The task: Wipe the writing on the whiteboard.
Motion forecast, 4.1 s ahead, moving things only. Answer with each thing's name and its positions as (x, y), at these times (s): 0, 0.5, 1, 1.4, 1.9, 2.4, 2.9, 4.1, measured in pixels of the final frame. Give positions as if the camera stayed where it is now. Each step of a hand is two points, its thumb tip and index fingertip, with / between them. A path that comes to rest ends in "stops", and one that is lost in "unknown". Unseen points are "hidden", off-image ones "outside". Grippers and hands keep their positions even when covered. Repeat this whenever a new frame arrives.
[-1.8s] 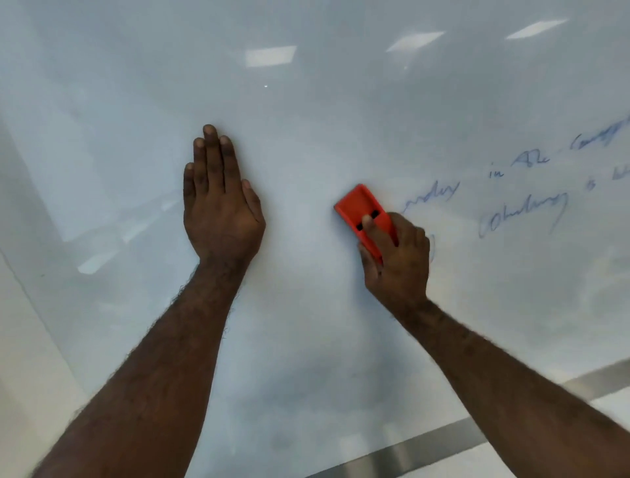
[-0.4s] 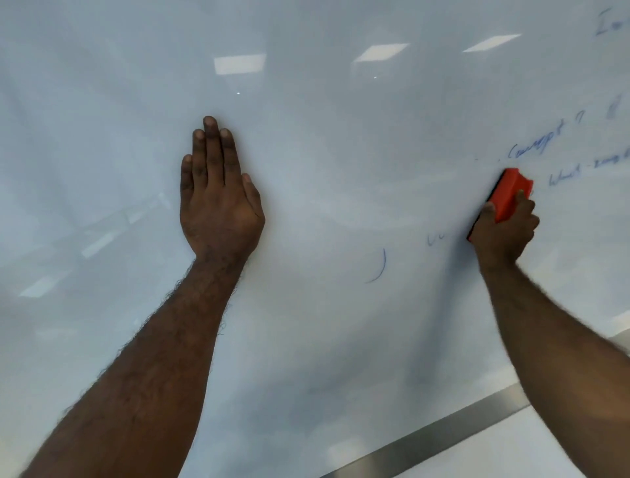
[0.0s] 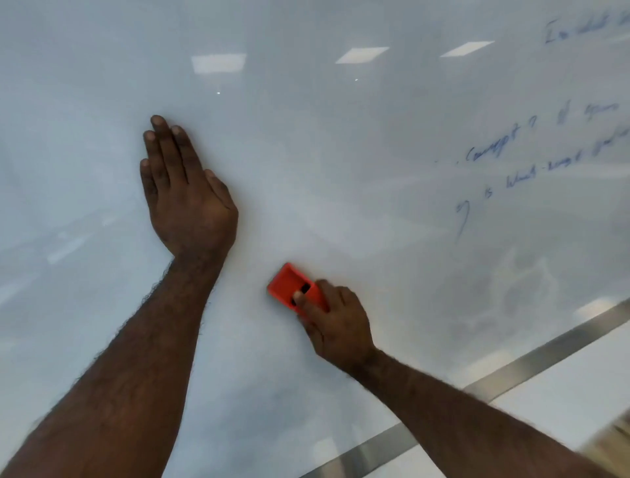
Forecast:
red whiteboard eraser: (298, 291) (491, 213) (441, 167) (507, 184) (509, 152) (486, 111) (536, 194) (526, 141)
left hand: (194, 170)/(163, 128) (260, 168)/(237, 128) (338, 122)/(324, 81) (351, 120)/(333, 77) (351, 118)/(334, 75) (355, 117)/(336, 71) (359, 113)/(338, 71) (364, 110)/(339, 63)
right hand: (305, 309)/(298, 285) (477, 220)/(503, 211) (433, 188)/(447, 158) (495, 186)/(524, 182) (491, 169)/(518, 147) (470, 120)/(503, 95) (522, 195)/(554, 188) (518, 139)/(552, 128)

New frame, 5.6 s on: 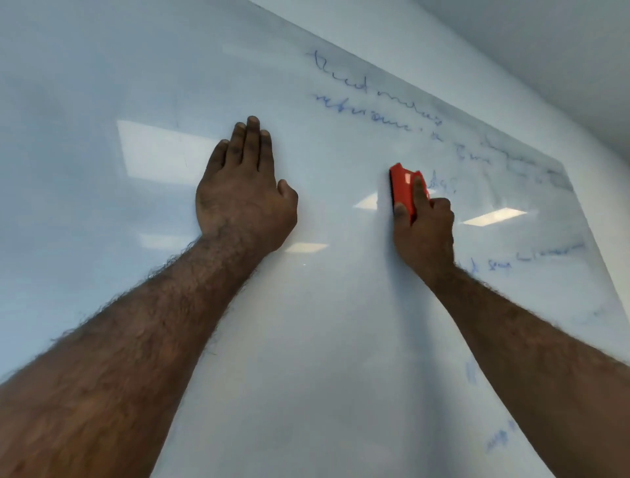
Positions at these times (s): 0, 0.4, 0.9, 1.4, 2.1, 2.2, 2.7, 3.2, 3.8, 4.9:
red whiteboard eraser: (408, 193) (355, 118) (430, 138) (312, 85) (277, 49) (293, 55) (411, 99) (388, 90) (364, 66) (469, 129)
left hand: (280, 173)/(257, 120) (285, 161)/(256, 105) (283, 159)/(254, 103) (283, 161)/(249, 103) (284, 160)/(251, 102) (284, 160)/(250, 102) (285, 162)/(247, 105) (289, 147)/(241, 92) (285, 144)/(248, 92) (332, 155)/(302, 110)
right hand: (400, 203)/(423, 175) (345, 129)/(363, 99) (423, 149)/(438, 134) (311, 100)/(314, 63) (276, 67)/(280, 27) (293, 72)/(296, 34) (411, 95)/(415, 100) (386, 102)/(396, 75) (362, 75)/(369, 55) (462, 136)/(472, 129)

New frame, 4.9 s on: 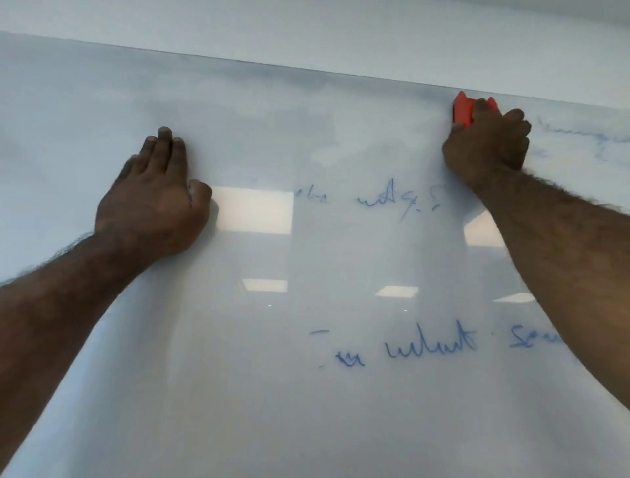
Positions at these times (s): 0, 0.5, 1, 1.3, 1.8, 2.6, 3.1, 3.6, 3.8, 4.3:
red whiteboard eraser: (474, 112) (351, 149) (521, 148) (303, 172) (538, 174) (458, 163) (591, 146) (597, 146) outside (494, 135)
left hand: (194, 179)/(173, 136) (211, 180)/(190, 138) (211, 177)/(191, 135) (209, 178)/(192, 138) (213, 179)/(194, 140) (265, 187)/(246, 147) (383, 191)/(366, 147) (396, 193)/(367, 149) (397, 195)/(369, 151) (438, 194)/(392, 155)
right hand: (462, 125)/(484, 111) (350, 176)/(348, 131) (501, 159)/(535, 139) (290, 197)/(306, 152) (522, 189)/(557, 158) (457, 189)/(468, 151) (584, 150)/(595, 129) (596, 159)/(613, 124) outside (494, 153)/(496, 117)

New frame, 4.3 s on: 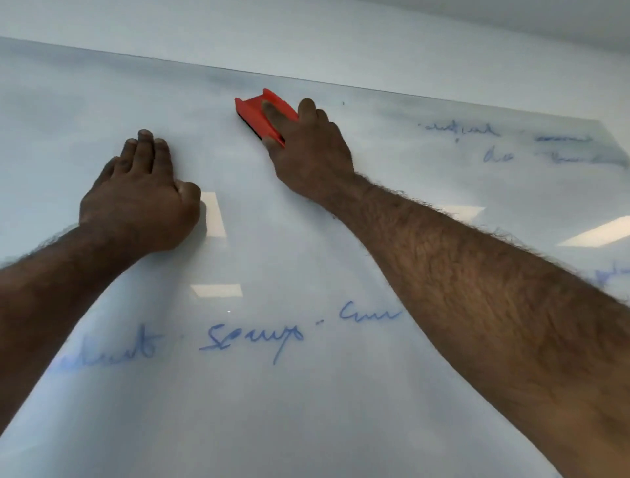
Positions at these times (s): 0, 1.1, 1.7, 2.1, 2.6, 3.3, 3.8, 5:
red whiteboard eraser: (269, 118) (361, 113) (503, 133) (436, 142) outside (535, 136) (542, 128) (528, 129)
left hand: (181, 182)/(153, 141) (272, 178)/(244, 139) (313, 182)/(279, 145) (339, 176)/(308, 139) (341, 175)/(316, 138) (400, 166)/(372, 127) (399, 165)/(374, 127) (395, 165)/(380, 128)
right hand: (269, 137)/(271, 99) (362, 131)/(364, 96) (498, 142)/(506, 117) (438, 162)/(437, 126) outside (537, 146)/(546, 120) (545, 127)/(554, 116) (525, 138)/(539, 112)

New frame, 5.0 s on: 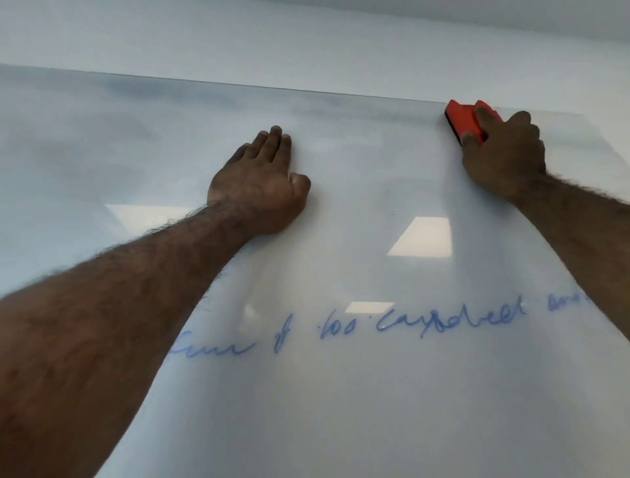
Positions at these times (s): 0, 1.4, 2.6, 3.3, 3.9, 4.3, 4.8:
red whiteboard eraser: (472, 123) outside outside outside outside hidden (16, 293)
left hand: (294, 168)/(282, 128) outside outside outside outside outside outside
right hand: (467, 134)/(484, 103) outside outside outside outside unknown

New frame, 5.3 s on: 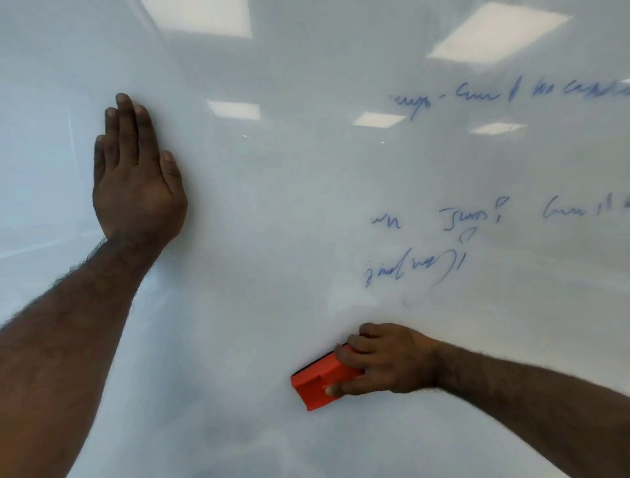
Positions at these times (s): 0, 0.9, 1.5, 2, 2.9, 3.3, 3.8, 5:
red whiteboard eraser: (329, 376) (363, 311) (534, 63) (510, 96) (565, 137) (405, 174) (564, 186) (420, 277)
left hand: (158, 152)/(127, 105) (197, 172)/(168, 127) (301, 124)/(282, 74) (305, 127)/(285, 77) (308, 127)/(287, 81) (307, 125)/(286, 78) (310, 129)/(289, 79) (311, 129)/(292, 79)
right hand: (355, 361)/(328, 372) (378, 325)/(359, 306) (510, 85)/(552, 52) (492, 123)/(521, 83) (536, 153)/(581, 131) (394, 200)/(411, 162) (537, 195)/(577, 187) (421, 298)/(424, 268)

